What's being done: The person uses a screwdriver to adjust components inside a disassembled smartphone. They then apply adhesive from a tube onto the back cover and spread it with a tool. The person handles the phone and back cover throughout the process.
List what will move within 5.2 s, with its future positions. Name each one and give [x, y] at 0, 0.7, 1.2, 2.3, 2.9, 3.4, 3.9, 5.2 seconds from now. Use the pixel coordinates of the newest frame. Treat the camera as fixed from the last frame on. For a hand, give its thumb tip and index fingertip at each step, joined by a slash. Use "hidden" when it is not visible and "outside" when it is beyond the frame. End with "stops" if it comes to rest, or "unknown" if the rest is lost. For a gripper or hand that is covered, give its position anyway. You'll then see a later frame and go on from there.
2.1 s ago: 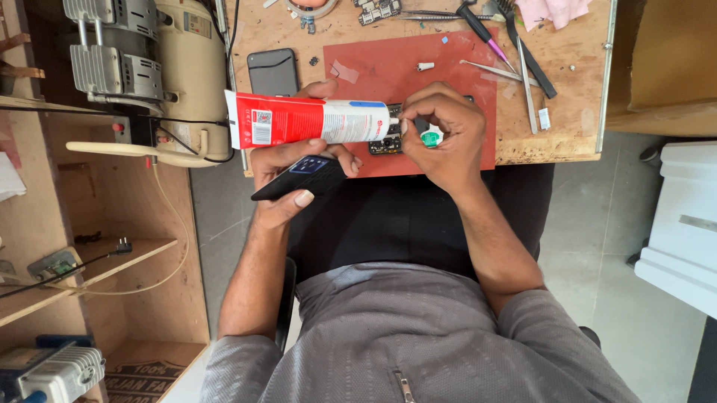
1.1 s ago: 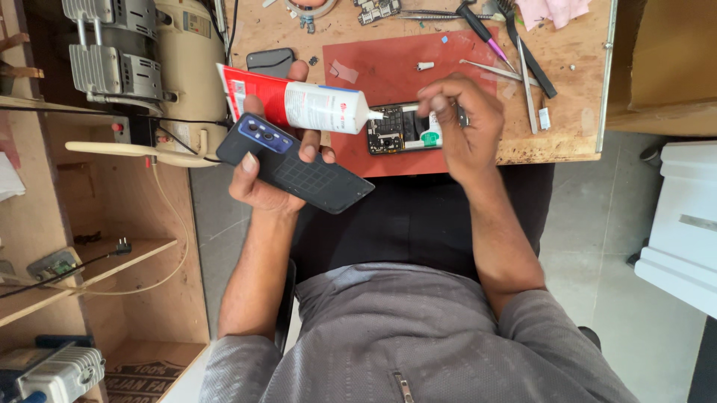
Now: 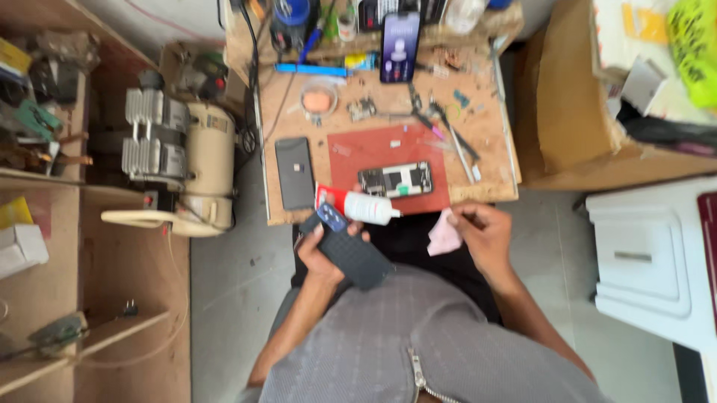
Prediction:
red and white adhesive tube: [353, 205] [348, 191] [346, 182] [339, 175] [328, 179] [357, 176] [372, 180] [429, 168]
black phone back cover: [345, 246] [348, 236] [356, 227] [349, 219] [336, 218] [355, 219] [366, 223] [381, 201]
pink cloth: [445, 233] [403, 217] [404, 190] [383, 179] [467, 141] [495, 132] [487, 102] [487, 102]
left hand: [317, 226]/[328, 190] [328, 231]/[338, 190] [338, 223]/[348, 182] [326, 208]/[332, 164] [325, 204]/[335, 168] [340, 201]/[364, 170] [360, 204]/[387, 177] [364, 186]/[359, 169]
right hand: [451, 212]/[452, 209] [412, 203]/[414, 197] [411, 180]/[416, 179] [391, 177]/[394, 171] [475, 139]/[477, 132] [520, 92]/[512, 95] [409, 174]/[396, 160] [403, 214]/[409, 191]

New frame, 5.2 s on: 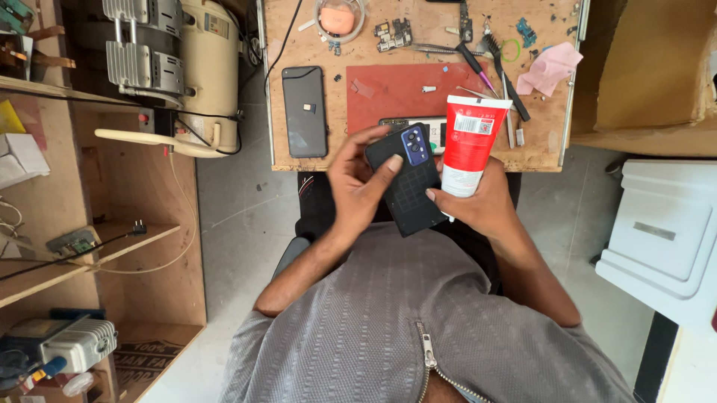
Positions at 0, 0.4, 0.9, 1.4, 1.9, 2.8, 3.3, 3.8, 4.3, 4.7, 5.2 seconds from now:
red and white adhesive tube: [469, 146] [467, 146] [469, 144] [464, 145] [469, 143] [463, 146] [461, 141] [563, 129] [447, 241] [435, 247] [434, 247]
black phone back cover: [408, 179] [413, 182] [420, 186] [424, 184] [426, 182] [431, 187] [416, 185] [389, 180] [402, 191] stops
left hand: [392, 160]/[387, 139] [367, 155]/[369, 148] [365, 148]/[370, 145] [375, 165]/[371, 163] [370, 155]/[373, 158] [378, 175]/[372, 176] [400, 163]/[415, 131] [392, 169]/[403, 123] [411, 198]/[430, 152] [419, 207]/[437, 157] [419, 208]/[438, 160]
right hand: [431, 196]/[441, 170] [437, 193]/[442, 168] [441, 191]/[445, 161] [441, 189]/[447, 153] [444, 186]/[451, 151] [444, 188]/[449, 149] [433, 182]/[436, 153] [570, 147]/[510, 142] [415, 256]/[422, 186] [404, 259]/[415, 192] [405, 259]/[416, 190]

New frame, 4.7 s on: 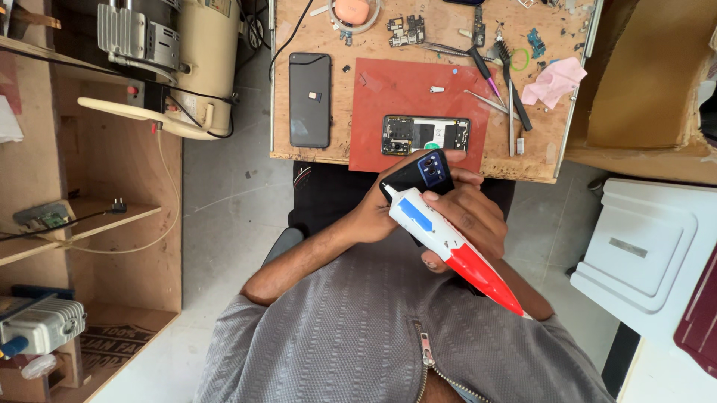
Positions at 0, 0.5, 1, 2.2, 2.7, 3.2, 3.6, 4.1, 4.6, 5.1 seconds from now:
red and white adhesive tube: [450, 247] [450, 248] [453, 249] [461, 247] [469, 246] [473, 245] [485, 240] [493, 238] [502, 237] [508, 235]
right hand: [418, 258]/[433, 192] [421, 258]/[434, 190] [420, 255]/[434, 191] [429, 251]/[446, 188] [437, 249]/[455, 187] [442, 250]/[460, 184] [448, 243]/[469, 182] [453, 240]/[477, 178] [463, 238]/[486, 177] [469, 234]/[490, 174]

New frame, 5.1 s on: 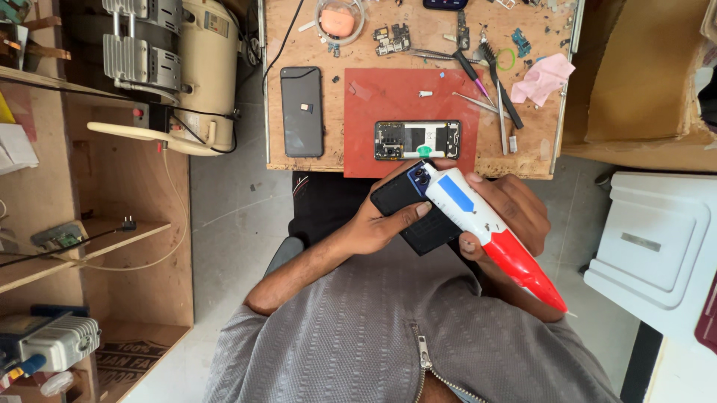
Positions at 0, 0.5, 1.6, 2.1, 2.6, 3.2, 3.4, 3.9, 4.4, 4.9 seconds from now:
red and white adhesive tube: [492, 233] [496, 233] [515, 122] [491, 116] [444, 184] [403, 186] [404, 186] stops
black phone back cover: [416, 207] [416, 207] [418, 133] [405, 137] [406, 126] [418, 129] stops
left hand: [429, 206]/[442, 164] [429, 206]/[444, 163] [418, 163]/[414, 134] [365, 107]/[425, 97] [368, 98]/[420, 93] [379, 104]/[432, 99] stops
right hand: [453, 234]/[472, 174] [456, 235]/[477, 174] [464, 122]/[484, 99] [450, 121]/[456, 108] [428, 187]/[430, 151] [382, 188]/[400, 152] [381, 188]/[400, 152] [382, 187]/[402, 152] stops

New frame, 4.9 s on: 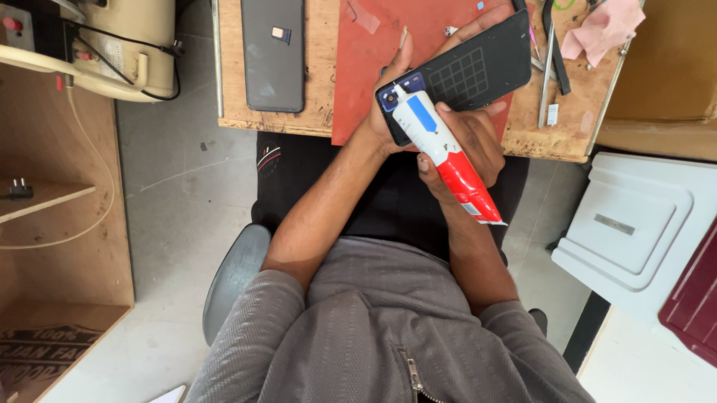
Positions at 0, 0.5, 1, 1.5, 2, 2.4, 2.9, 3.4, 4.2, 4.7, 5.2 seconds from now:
red and white adhesive tube: [445, 157] [453, 156] [465, 154] [471, 152] [476, 149] [482, 146] [492, 143] [501, 142] [504, 141] [514, 139] [522, 138]
black phone back cover: [454, 76] [455, 78] [458, 78] [458, 80] [458, 81] [456, 82] [454, 84] [455, 83] [452, 88] [451, 91] [448, 92]
left hand: [400, 34]/[483, 32] [400, 31]/[487, 31] [400, 34]/[485, 35] [397, 33]/[487, 34] [395, 34]/[486, 36] [393, 38]/[479, 55] [392, 41]/[470, 71] [391, 42]/[468, 74] [391, 44]/[471, 75] [393, 42]/[468, 75] [393, 44]/[463, 80]
right hand: [415, 155]/[443, 104] [423, 152]/[451, 102] [433, 152]/[463, 100] [440, 148]/[470, 98] [448, 146]/[479, 95] [454, 140]/[485, 93] [462, 137]/[495, 91] [472, 134]/[505, 88] [480, 133]/[514, 86] [489, 129]/[525, 86] [497, 125]/[531, 85]

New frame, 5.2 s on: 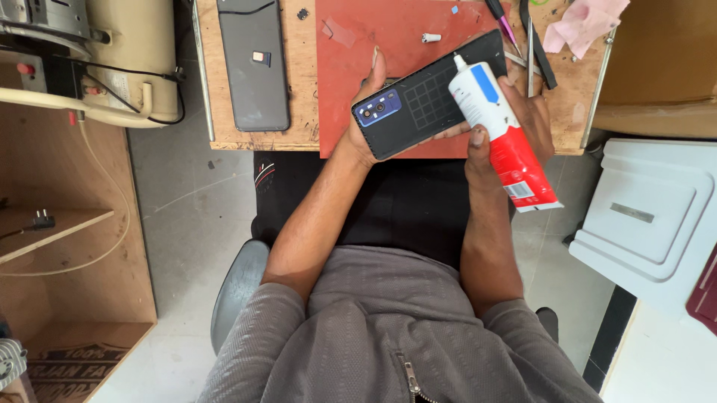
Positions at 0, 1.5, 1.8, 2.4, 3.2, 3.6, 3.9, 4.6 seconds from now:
red and white adhesive tube: [501, 134] [524, 129] [531, 128] [533, 127] [572, 112] [543, 108] [527, 128] [462, 147]
black phone back cover: [429, 95] [430, 97] [430, 98] [430, 98] [447, 103] [433, 94] [437, 87] [448, 89]
left hand: [372, 53]/[442, 82] [372, 51]/[464, 71] [371, 51]/[463, 72] [374, 52]/[450, 79] [414, 101]/[452, 19] [388, 59]/[442, 54] [394, 69]/[448, 53] [404, 87]/[434, 85]
right hand: [473, 124]/[506, 82] [502, 113]/[532, 78] [506, 113]/[533, 77] [514, 110]/[543, 75] [582, 140]/[571, 69] [558, 126]/[535, 58] [510, 130]/[518, 77] [431, 138]/[461, 88]

